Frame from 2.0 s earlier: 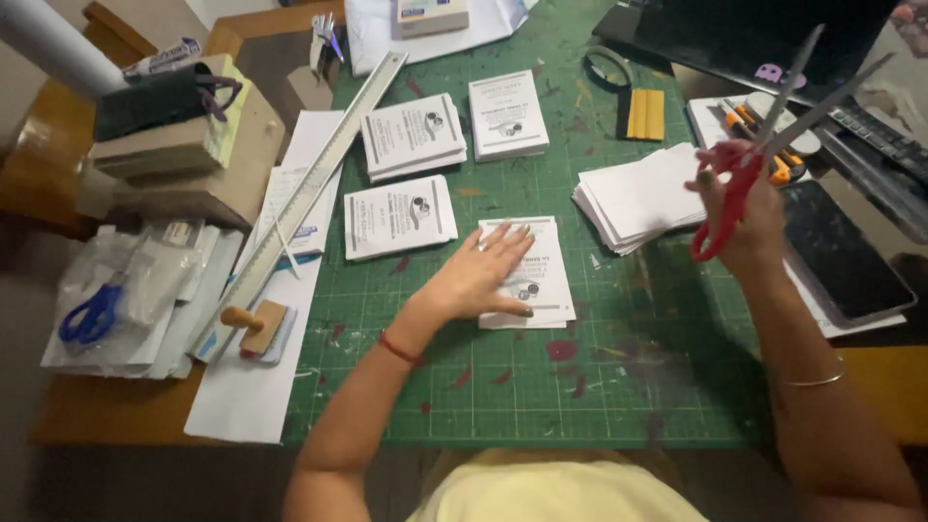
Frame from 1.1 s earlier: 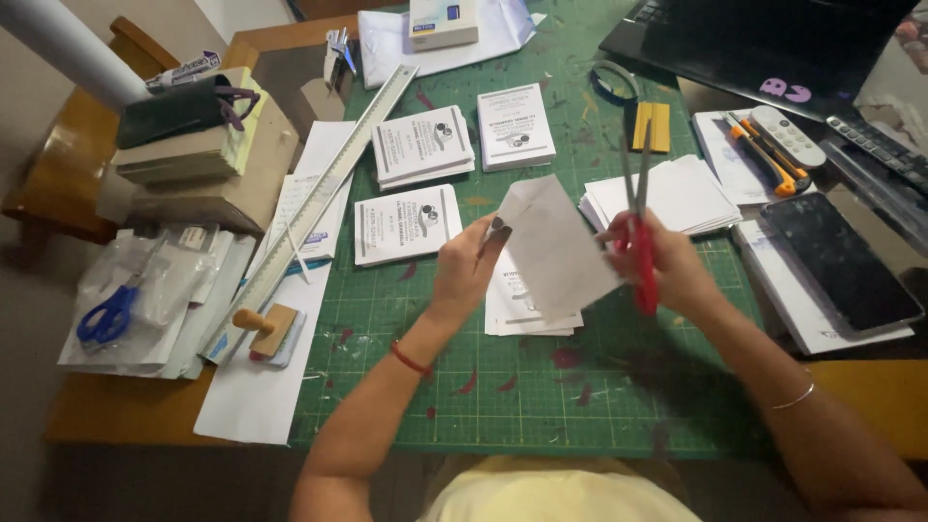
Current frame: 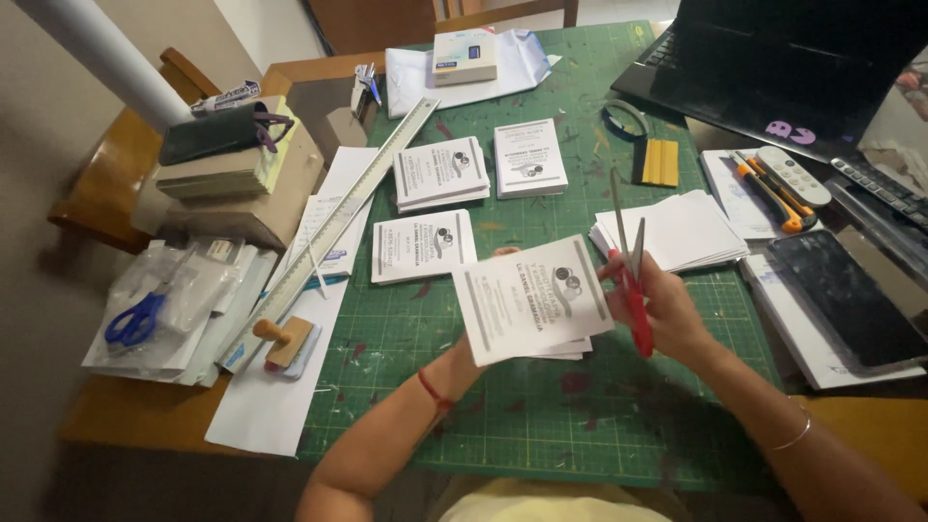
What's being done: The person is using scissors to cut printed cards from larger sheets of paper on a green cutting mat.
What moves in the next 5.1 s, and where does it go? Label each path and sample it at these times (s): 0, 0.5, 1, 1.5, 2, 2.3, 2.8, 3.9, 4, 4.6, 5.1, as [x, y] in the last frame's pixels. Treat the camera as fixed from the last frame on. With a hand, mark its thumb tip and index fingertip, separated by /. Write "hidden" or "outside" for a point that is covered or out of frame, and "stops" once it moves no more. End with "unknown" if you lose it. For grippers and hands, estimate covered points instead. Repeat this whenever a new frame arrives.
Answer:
red-handled scissors: [631, 278] [617, 285] [658, 267] [660, 288] [645, 315] [621, 315] stops
folded printed card sheet: [532, 299] [527, 285] [558, 303] [601, 277] [514, 232] [549, 254] [552, 269] [546, 266] [546, 267] [539, 288] [539, 294]
left hand: [537, 273]/[525, 241] [556, 273]/[554, 247] [559, 285]/[568, 269] [549, 305]/[572, 254] [474, 258]/[495, 209] [490, 284]/[519, 227] [501, 288]/[531, 236] [497, 288]/[520, 225] [496, 288]/[519, 224] [510, 298]/[529, 229] [518, 306]/[540, 238]
right hand: [607, 301]/[606, 268] [600, 319]/[600, 279] [625, 300]/[622, 276] [620, 282]/[608, 276] [631, 341]/[617, 309] [602, 343]/[613, 330] [601, 345]/[611, 332] [615, 336]/[614, 331] stops

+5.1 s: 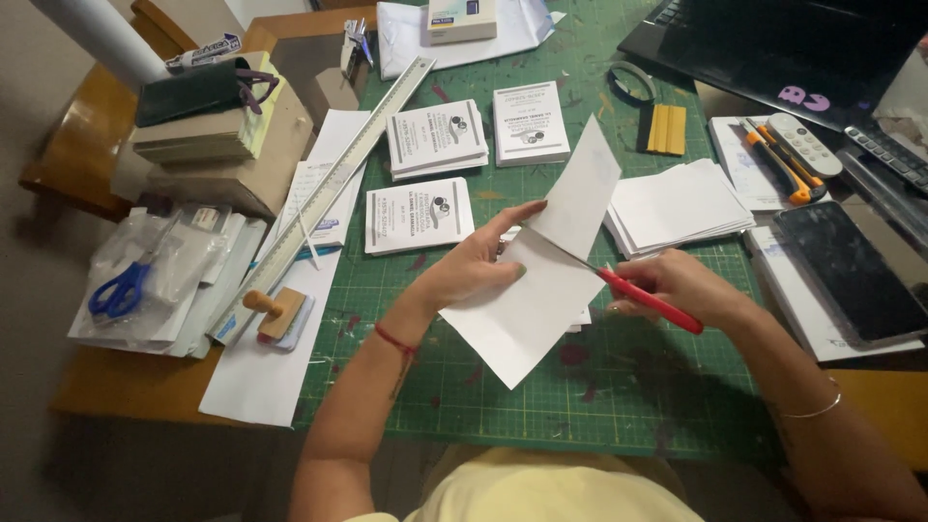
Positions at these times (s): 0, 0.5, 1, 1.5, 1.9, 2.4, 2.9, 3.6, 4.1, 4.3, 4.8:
red-handled scissors: [618, 283] [635, 280] [681, 233] [718, 226] [705, 198] [707, 213] [642, 234] [660, 222] [674, 219] [671, 217] [680, 235]
folded printed card sheet: [539, 265] [526, 257] [560, 273] [582, 270] [567, 283] [524, 231] [581, 259] [597, 241] [603, 249] [600, 252] [617, 253]
left hand: [517, 278]/[542, 207] [499, 251]/[514, 178] [528, 277]/[551, 212] [528, 277]/[561, 232] [528, 278]/[557, 232] [486, 225]/[469, 178] [523, 240]/[533, 209] [553, 250]/[568, 237] [554, 267]/[570, 239] [559, 262]/[569, 239] [565, 263]/[572, 253]
right hand: [614, 306]/[611, 301] [629, 296]/[622, 289] [649, 231]/[624, 239] [682, 207]/[675, 231] [645, 234]/[659, 200] [654, 252]/[653, 231] [615, 266]/[620, 255] [621, 249]/[622, 239] [635, 238]/[635, 242] [636, 242]/[637, 235] [636, 238]/[660, 211]

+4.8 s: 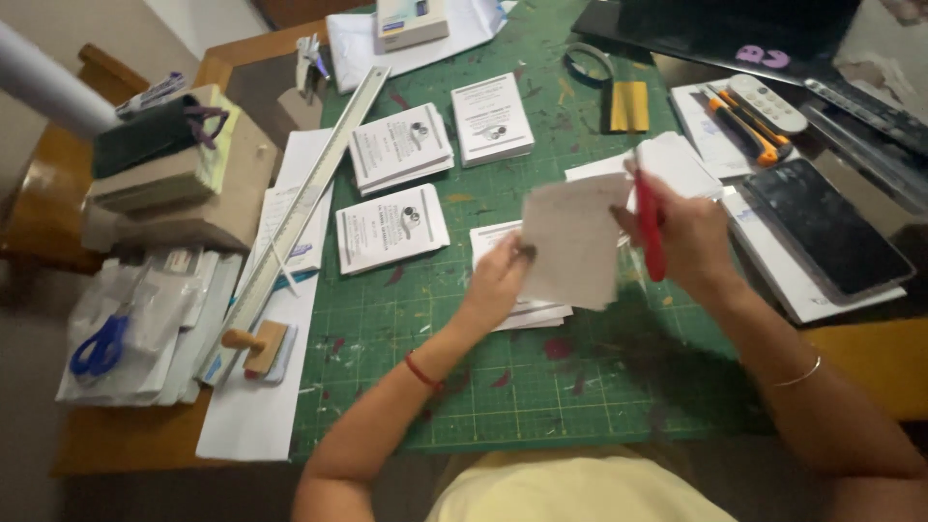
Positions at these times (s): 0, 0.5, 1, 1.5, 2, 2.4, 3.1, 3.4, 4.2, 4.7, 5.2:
red-handled scissors: [647, 210] [831, 130] [832, 131] [818, 132] [791, 142] [771, 140] [708, 160] [683, 174] [631, 212] [597, 262] [719, 167]
folded printed card sheet: [571, 242] [667, 165] [739, 152] [587, 191] stops
folded printed card sheet: [529, 309] [529, 309] [529, 309] [529, 309] [529, 309] [529, 309] [529, 309] [523, 272] [534, 218] [493, 309] [543, 278]
left hand: [536, 254]/[543, 242] [602, 152]/[618, 138] [707, 215]/[682, 122] [671, 235]/[654, 140] [657, 230]/[625, 142] [637, 512]/[785, 419] [529, 307]/[515, 228] [529, 293]/[522, 235] [485, 219]/[496, 222] [511, 252]/[502, 193] [485, 257]/[519, 261]
right hand: [603, 219]/[624, 188] [777, 133]/[775, 110] [781, 135]/[774, 114] [764, 137]/[762, 120] [745, 148]/[743, 127] [715, 151]/[715, 132] [661, 180]/[663, 160] [644, 195]/[646, 173] [593, 241]/[591, 208] [589, 273]/[586, 257] [663, 204]/[665, 174]

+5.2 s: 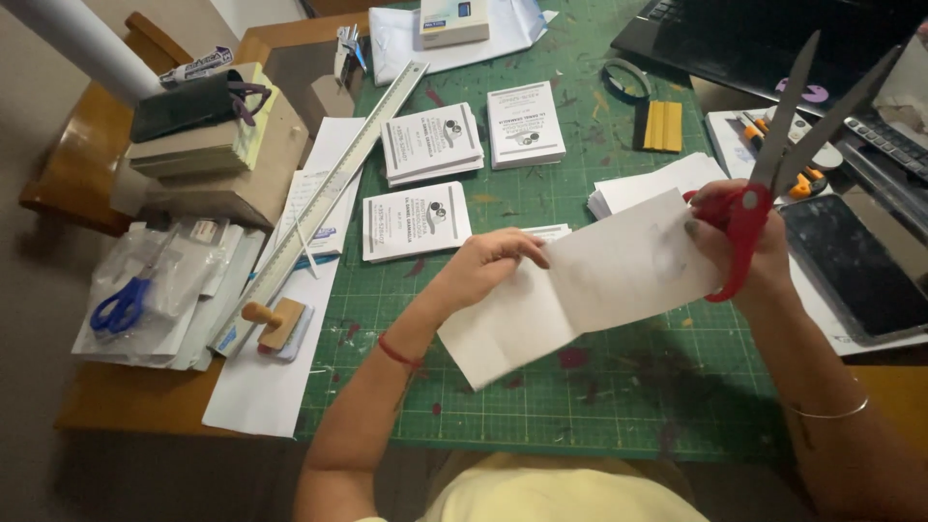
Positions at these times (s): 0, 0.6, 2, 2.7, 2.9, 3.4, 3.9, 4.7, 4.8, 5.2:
red-handled scissors: [757, 196] [675, 257] [623, 290] [621, 284] [620, 280] [620, 275] [625, 279] [623, 280] [629, 280] [699, 209]
folded printed card sheet: [573, 287] [513, 206] [559, 235] [559, 233] [558, 231] [557, 229] [556, 240] [530, 277] [526, 276] [534, 297]
left hand: [509, 261]/[544, 268] [472, 222]/[483, 166] [510, 260]/[524, 195] [511, 260]/[525, 194] [509, 260]/[524, 194] [508, 258]/[522, 192] [508, 270]/[524, 195] [516, 270]/[531, 199] [513, 263]/[526, 190] [521, 273]/[537, 197]
right hand: [695, 226]/[700, 197] [650, 276]/[640, 259] [605, 318]/[616, 301] [607, 312]/[615, 303] [611, 308]/[615, 302] [619, 304]/[619, 298] [624, 302]/[619, 297] [626, 300]/[622, 296] [629, 303]/[623, 298] [680, 195]/[646, 222]

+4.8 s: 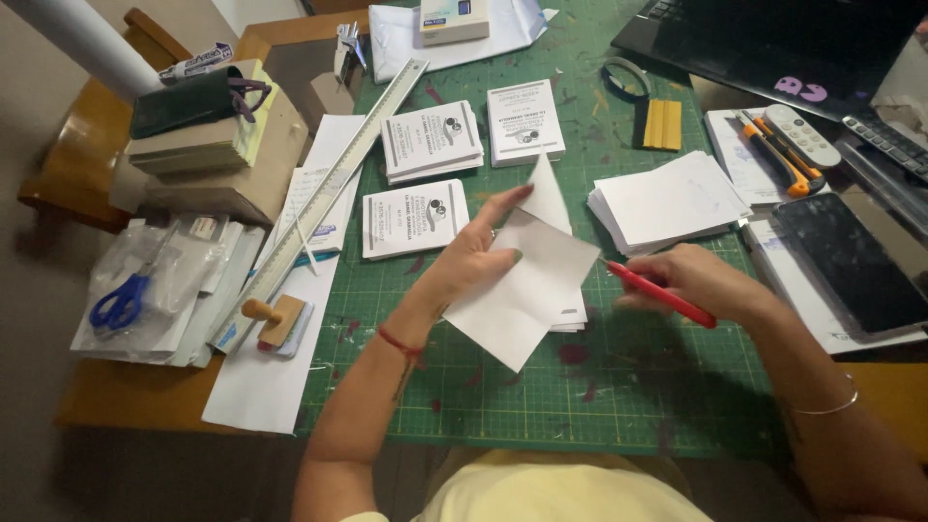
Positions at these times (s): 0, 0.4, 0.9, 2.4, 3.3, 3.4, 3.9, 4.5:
red-handled scissors: [629, 277] [700, 206] [763, 184] [866, 180] [875, 173] [882, 173] [858, 174] [848, 173]
folded printed card sheet: [528, 273] [537, 293] [532, 263] [654, 189] [713, 192] [717, 192] [673, 192] [673, 192]
left hand: [514, 260]/[527, 187] [522, 270]/[538, 194] [506, 236]/[500, 173] [615, 164]/[629, 156] [734, 238]/[717, 148] [732, 226]/[718, 149] [669, 259]/[666, 162] [662, 252]/[663, 166]
right hand: [629, 299]/[624, 295] [681, 192]/[647, 219] [704, 227]/[710, 236] [797, 170]/[812, 158] [806, 169]/[814, 156] [813, 167]/[819, 155] [792, 173]/[799, 158] [782, 172]/[786, 160]

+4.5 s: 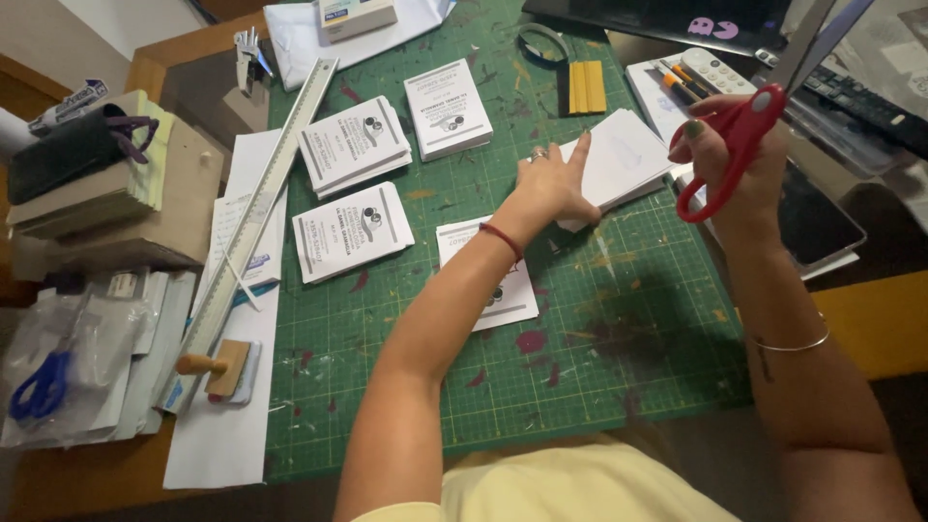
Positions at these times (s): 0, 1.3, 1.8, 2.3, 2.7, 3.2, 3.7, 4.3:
red-handled scissors: [754, 119] [691, 142] [624, 172] [575, 215] [565, 257] [591, 258] [603, 218] [567, 267]
folded printed card sheet: [503, 290] [503, 290] [485, 269] [498, 232] [512, 246] [496, 281] [425, 189] [477, 226]
left hand: [601, 221]/[589, 133] [572, 383]/[604, 299] [492, 299]/[492, 239] [448, 226]/[448, 208] [445, 247]/[454, 210] [443, 260]/[449, 226] [392, 224]/[388, 173] [430, 259]/[433, 192]
right hand: [692, 128]/[695, 113] [639, 153]/[640, 140] [586, 193]/[587, 177] [549, 243]/[548, 212] [544, 275]/[541, 248] [554, 266]/[546, 241] [578, 241]/[569, 230] [552, 300]/[561, 280]

